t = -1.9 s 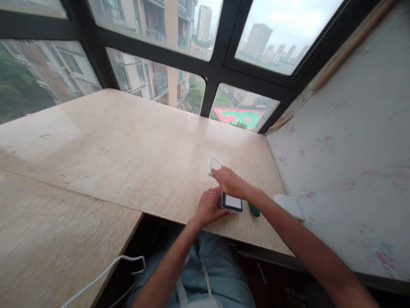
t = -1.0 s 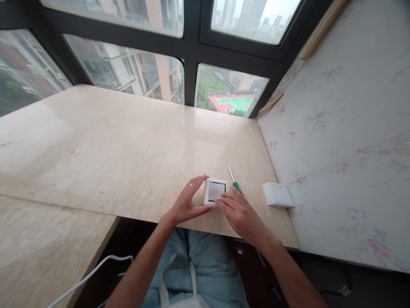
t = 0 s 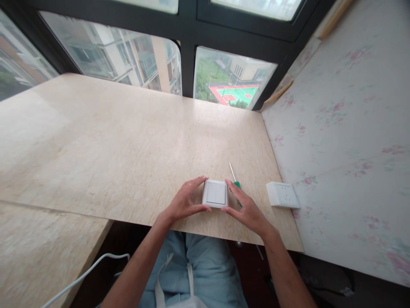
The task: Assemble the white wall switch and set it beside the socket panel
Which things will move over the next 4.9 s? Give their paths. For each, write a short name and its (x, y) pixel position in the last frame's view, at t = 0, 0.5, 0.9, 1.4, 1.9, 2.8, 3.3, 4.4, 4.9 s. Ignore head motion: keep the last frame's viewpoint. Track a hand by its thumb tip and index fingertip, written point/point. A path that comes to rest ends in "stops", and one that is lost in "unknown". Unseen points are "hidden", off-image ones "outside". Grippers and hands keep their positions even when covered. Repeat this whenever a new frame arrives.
left hand: (210, 210)/(208, 178) (209, 207)/(209, 178) (209, 207)/(208, 179) (211, 207)/(209, 179) (213, 206)/(211, 181) (206, 207)/(208, 181) (202, 213)/(206, 185) (202, 213)/(206, 185) (210, 218)/(207, 181)
right hand: (223, 207)/(226, 179) (223, 207)/(227, 178) (222, 207)/(224, 179) (221, 207)/(223, 179) (222, 207)/(219, 180) (223, 207)/(218, 183) (217, 213)/(210, 186) (217, 214)/(209, 187) (215, 216)/(210, 185)

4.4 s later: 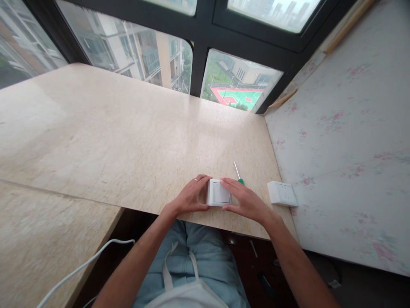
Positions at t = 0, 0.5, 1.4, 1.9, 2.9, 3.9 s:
white wall switch body: (220, 192) (219, 194) (221, 189) (221, 190) (219, 195) (257, 205)
white switch cover frame: (220, 192) (220, 193) (222, 189) (221, 190) (220, 195) (258, 205)
left hand: (208, 206)/(214, 180) (217, 210)/(214, 176) (216, 189)/(212, 186) (216, 192)/(210, 181) (214, 189)/(209, 179) (257, 219)/(255, 185)
right hand: (222, 207)/(217, 182) (221, 209)/(217, 180) (233, 197)/(231, 186) (234, 192)/(228, 185) (229, 194)/(229, 183) (282, 200)/(264, 196)

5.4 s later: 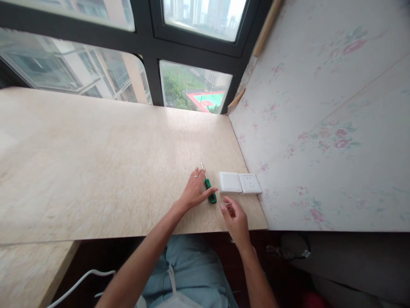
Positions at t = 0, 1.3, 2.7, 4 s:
green-handled screwdriver: (208, 185) (224, 165) stops
left hand: (218, 189)/(209, 171) (205, 169)/(210, 164) (226, 193)/(229, 173) (228, 195)/(226, 170)
right hand: (222, 205)/(222, 199) (237, 168)/(231, 162) (246, 202)/(244, 189) (246, 205)/(238, 197)

